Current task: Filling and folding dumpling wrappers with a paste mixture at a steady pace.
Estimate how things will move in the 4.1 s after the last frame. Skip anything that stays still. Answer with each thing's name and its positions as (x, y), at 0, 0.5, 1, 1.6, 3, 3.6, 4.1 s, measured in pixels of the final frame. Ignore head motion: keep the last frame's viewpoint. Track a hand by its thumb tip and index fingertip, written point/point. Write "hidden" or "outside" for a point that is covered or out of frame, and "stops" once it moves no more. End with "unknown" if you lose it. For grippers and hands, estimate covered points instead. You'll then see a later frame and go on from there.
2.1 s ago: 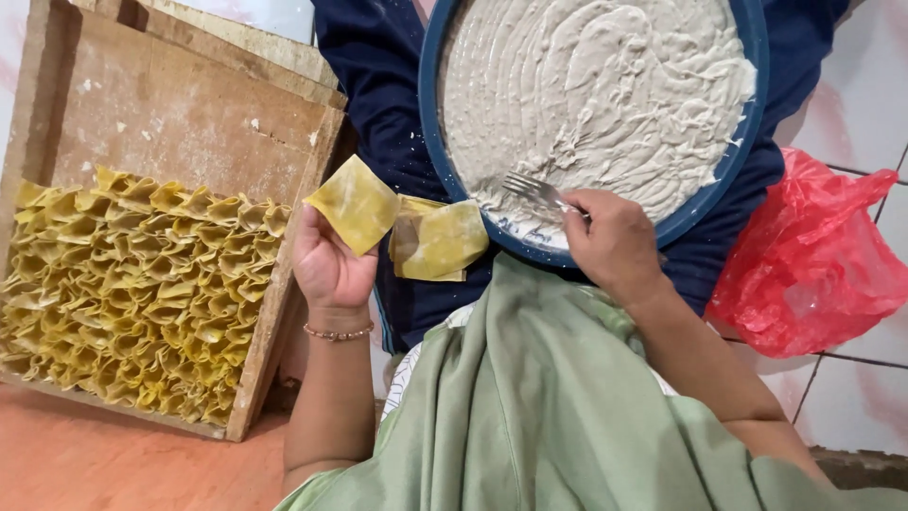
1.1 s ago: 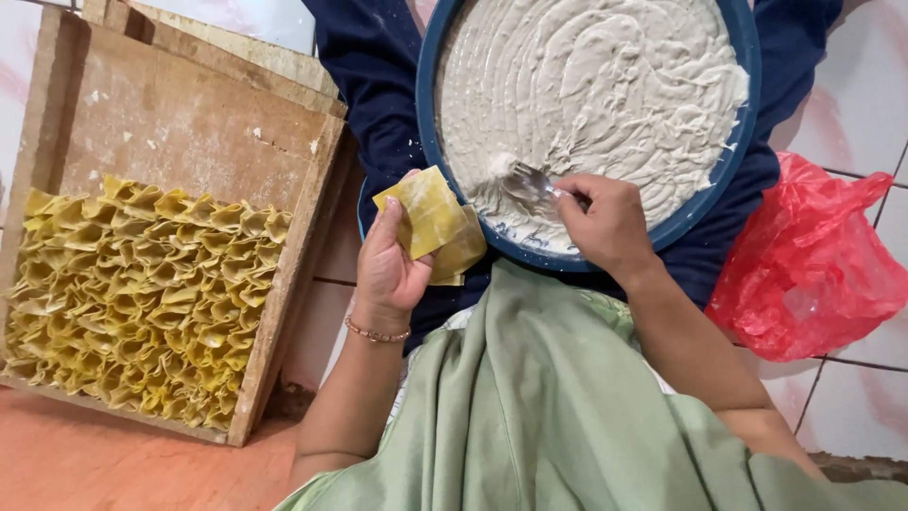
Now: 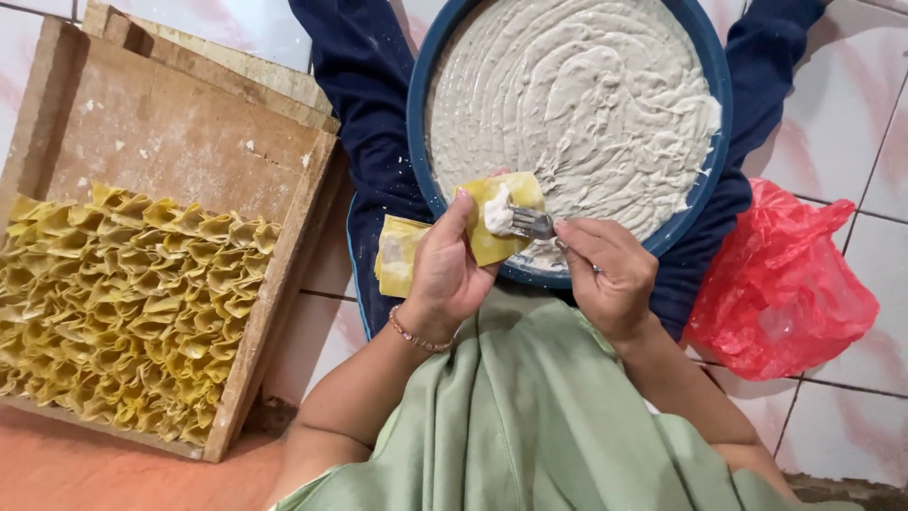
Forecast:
metal fork: (545, 227) (574, 224) (599, 225) (615, 225) (621, 273) (621, 254) (651, 241)
yellow dumpling wrapper: (502, 217) (524, 209) (540, 206) (532, 200) (566, 241) (570, 263) (575, 234)
left hand: (467, 187)/(500, 175) (487, 178)/(520, 168) (502, 174)/(541, 163) (489, 173)/(529, 151) (533, 214)/(572, 216) (575, 217)/(617, 241) (551, 226)/(580, 210)
right hand: (562, 234)/(556, 230) (585, 230)/(588, 225) (610, 230)/(614, 226) (632, 238)/(634, 231) (594, 254)/(592, 251) (584, 245)/(595, 228) (600, 229)/(608, 227)

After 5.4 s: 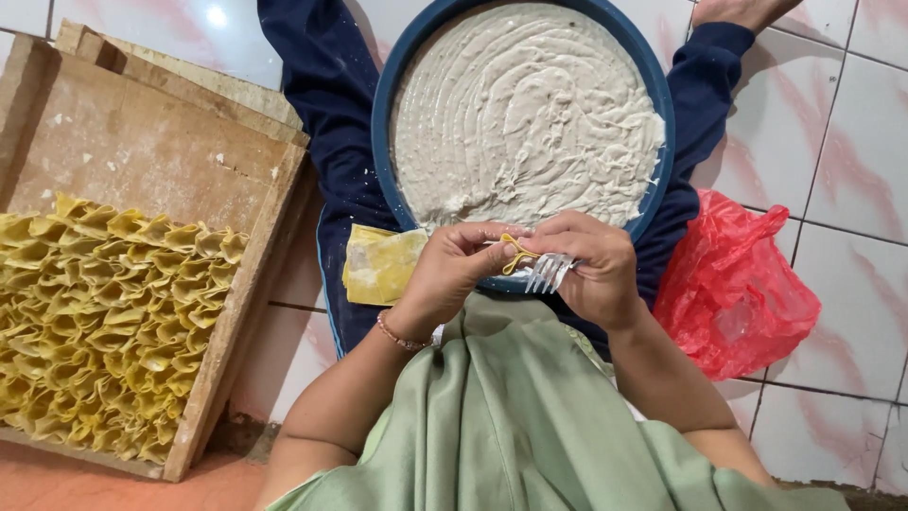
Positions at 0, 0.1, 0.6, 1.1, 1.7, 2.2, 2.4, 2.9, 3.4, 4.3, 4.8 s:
metal fork: (553, 268) (552, 271) (554, 250) (570, 213) (572, 203) (561, 213) (548, 221) (533, 223) (533, 217) (530, 234) (542, 210)
yellow dumpling wrapper: (515, 253) (515, 252) (507, 245) (519, 250) (517, 245) (512, 240) (511, 234) (518, 225) (512, 216) (499, 227) (494, 220)
left hand: (519, 246)/(522, 229) (517, 247)/(522, 230) (503, 238)/(515, 221) (509, 251)/(518, 229) (511, 253)/(512, 233) (508, 244)/(504, 224) (505, 240)/(502, 220) (510, 246)/(511, 210) (516, 254)/(511, 213) (494, 230)/(491, 207) (490, 229)/(487, 211)
right hand: (519, 253)/(524, 248) (518, 253)/(522, 251) (537, 233)/(532, 225) (548, 224)/(546, 236) (543, 215)/(540, 226) (533, 225)/(528, 215) (517, 245)/(524, 219) (528, 224)/(520, 216) (530, 207)/(517, 219) (517, 228)/(513, 224) (525, 228)/(525, 216)

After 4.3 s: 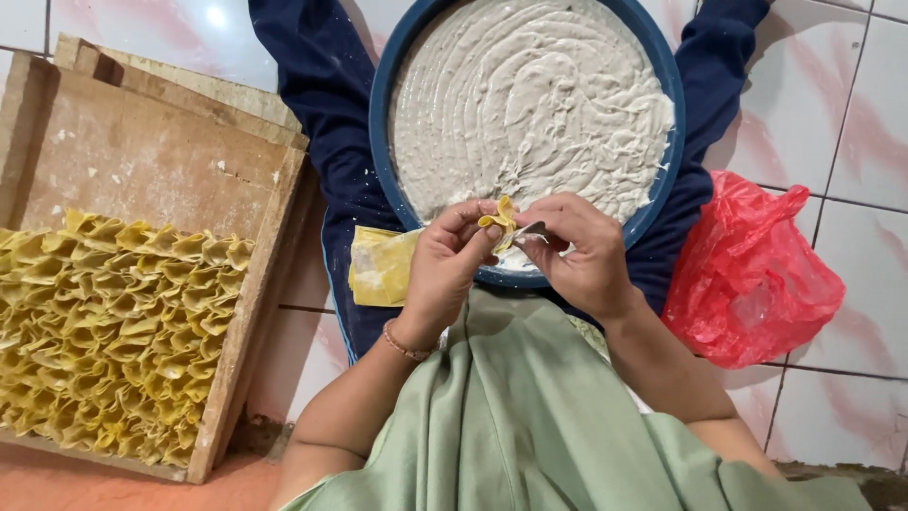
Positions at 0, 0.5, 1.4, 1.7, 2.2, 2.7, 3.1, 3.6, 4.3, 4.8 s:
metal fork: (532, 231) (544, 206) (538, 204) (556, 191) (549, 220) (547, 221) (545, 220) (543, 212) stops
yellow dumpling wrapper: (501, 224) (496, 217) (513, 233) (486, 218) (415, 200) (242, 222) (42, 216) hidden hidden hidden
left hand: (496, 228)/(492, 203) (492, 226)/(488, 207) (510, 240)/(534, 247) (474, 227)/(483, 216) (420, 208)/(411, 199) (251, 234)/(249, 229) (44, 215)/(54, 229) (50, 212)/(62, 224) (68, 226)/(88, 232) (95, 203)/(100, 198)
right hand: (519, 226)/(514, 221) (527, 224)/(526, 212) (526, 218)/(518, 218) (552, 210)/(534, 205) (548, 250)/(533, 232) (544, 250)/(530, 235) (540, 248)/(531, 239) (537, 244)/(531, 233) stops

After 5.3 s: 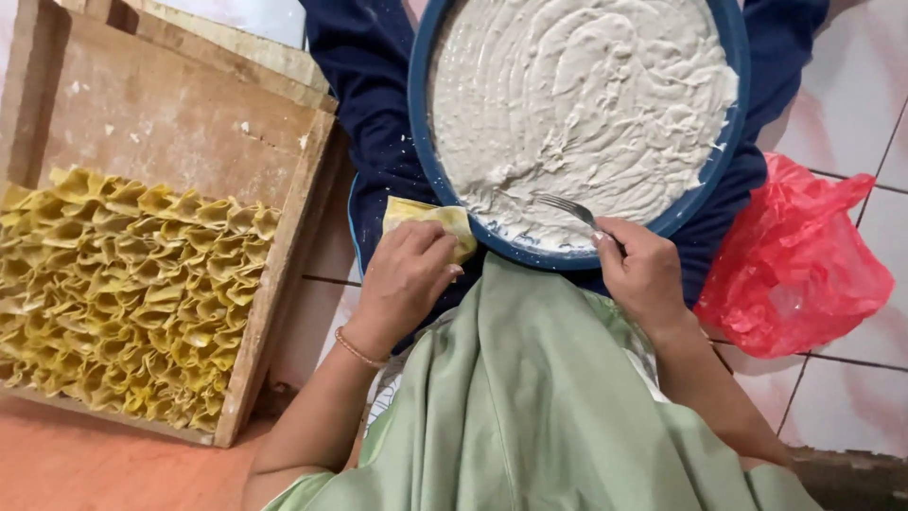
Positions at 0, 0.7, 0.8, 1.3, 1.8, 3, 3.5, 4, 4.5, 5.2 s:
metal fork: (579, 213) (559, 214) (553, 213) (547, 201) (581, 190) (571, 226) (590, 204) (568, 209) (566, 208) (564, 226)
yellow dumpling wrapper: (433, 226) (420, 235) (414, 233) (420, 219) (475, 192) (512, 214) (468, 187) (451, 188) (451, 189) (516, 240)
left hand: (458, 263)/(452, 246) (388, 235)/(392, 226) (380, 233)/(386, 220) (402, 213)/(400, 195) (453, 179)/(462, 172) (473, 186)/(504, 176) (421, 167)/(459, 155) (408, 168)/(440, 160) (412, 166)/(440, 161) (490, 197)/(500, 210)
right hand: (600, 233)/(597, 220) (570, 221)/(573, 228) (561, 220)/(565, 230) (573, 215)/(562, 200) (605, 207)/(599, 192) (589, 223)/(589, 220) (614, 219)/(607, 210) (590, 221)/(594, 222) (595, 218)/(588, 210) (602, 222)/(599, 225)

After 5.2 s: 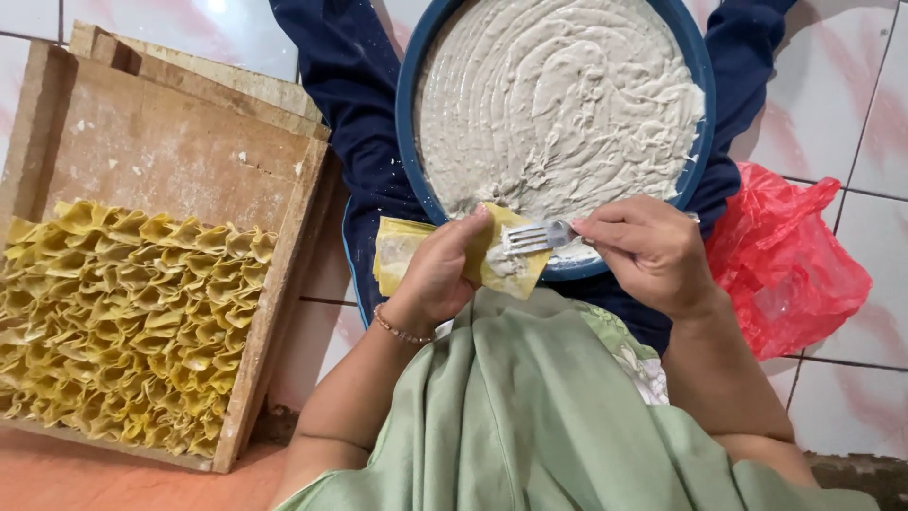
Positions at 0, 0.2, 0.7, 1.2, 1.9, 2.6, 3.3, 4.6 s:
metal fork: (548, 234) (558, 234) (588, 203) (574, 290) (565, 269) (598, 250) (583, 272) (566, 258)
yellow dumpling wrapper: (505, 251) (506, 254) (493, 237) (510, 230) (525, 251) (526, 238) (529, 248) (525, 238)
left hand: (478, 211)/(488, 223) (485, 209)/(495, 224) (455, 203)/(472, 211) (486, 198)/(520, 194) (522, 231)/(538, 269) (493, 196)/(535, 202) (524, 234)/(533, 217) (521, 232)/(527, 218)
right hand: (583, 229)/(580, 232) (586, 226)/(587, 233) (615, 201)/(610, 200) (542, 254)/(542, 237) (538, 246)/(544, 241) (554, 235)/(560, 224) (537, 244)/(539, 242) (531, 237)/(532, 231)

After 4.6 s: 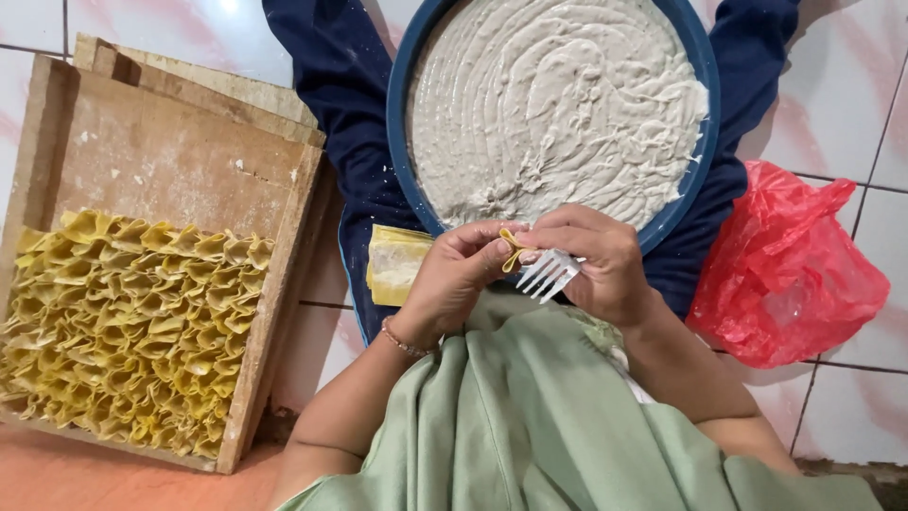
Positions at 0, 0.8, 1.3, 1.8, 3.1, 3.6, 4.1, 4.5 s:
metal fork: (553, 271) (611, 211) (613, 206) (617, 197) (590, 214) (582, 219) (581, 220) (576, 241)
yellow dumpling wrapper: (514, 248) (548, 241) (551, 243) (551, 243) (564, 223) (566, 227) (541, 226) (537, 226)
left hand: (511, 241)/(519, 226) (540, 240)/(543, 219) (543, 243)/(543, 227) (543, 246)/(540, 232) (559, 254)/(565, 213) (560, 259)/(570, 222) (530, 234)/(527, 211) (535, 237)/(530, 222)
right hand: (517, 249)/(518, 242) (582, 229)/(577, 220) (575, 226)/(572, 218) (575, 220)/(570, 221) (565, 230)/(570, 208) (578, 216)/(567, 216) (563, 245)/(567, 210) (564, 230)/(558, 222)

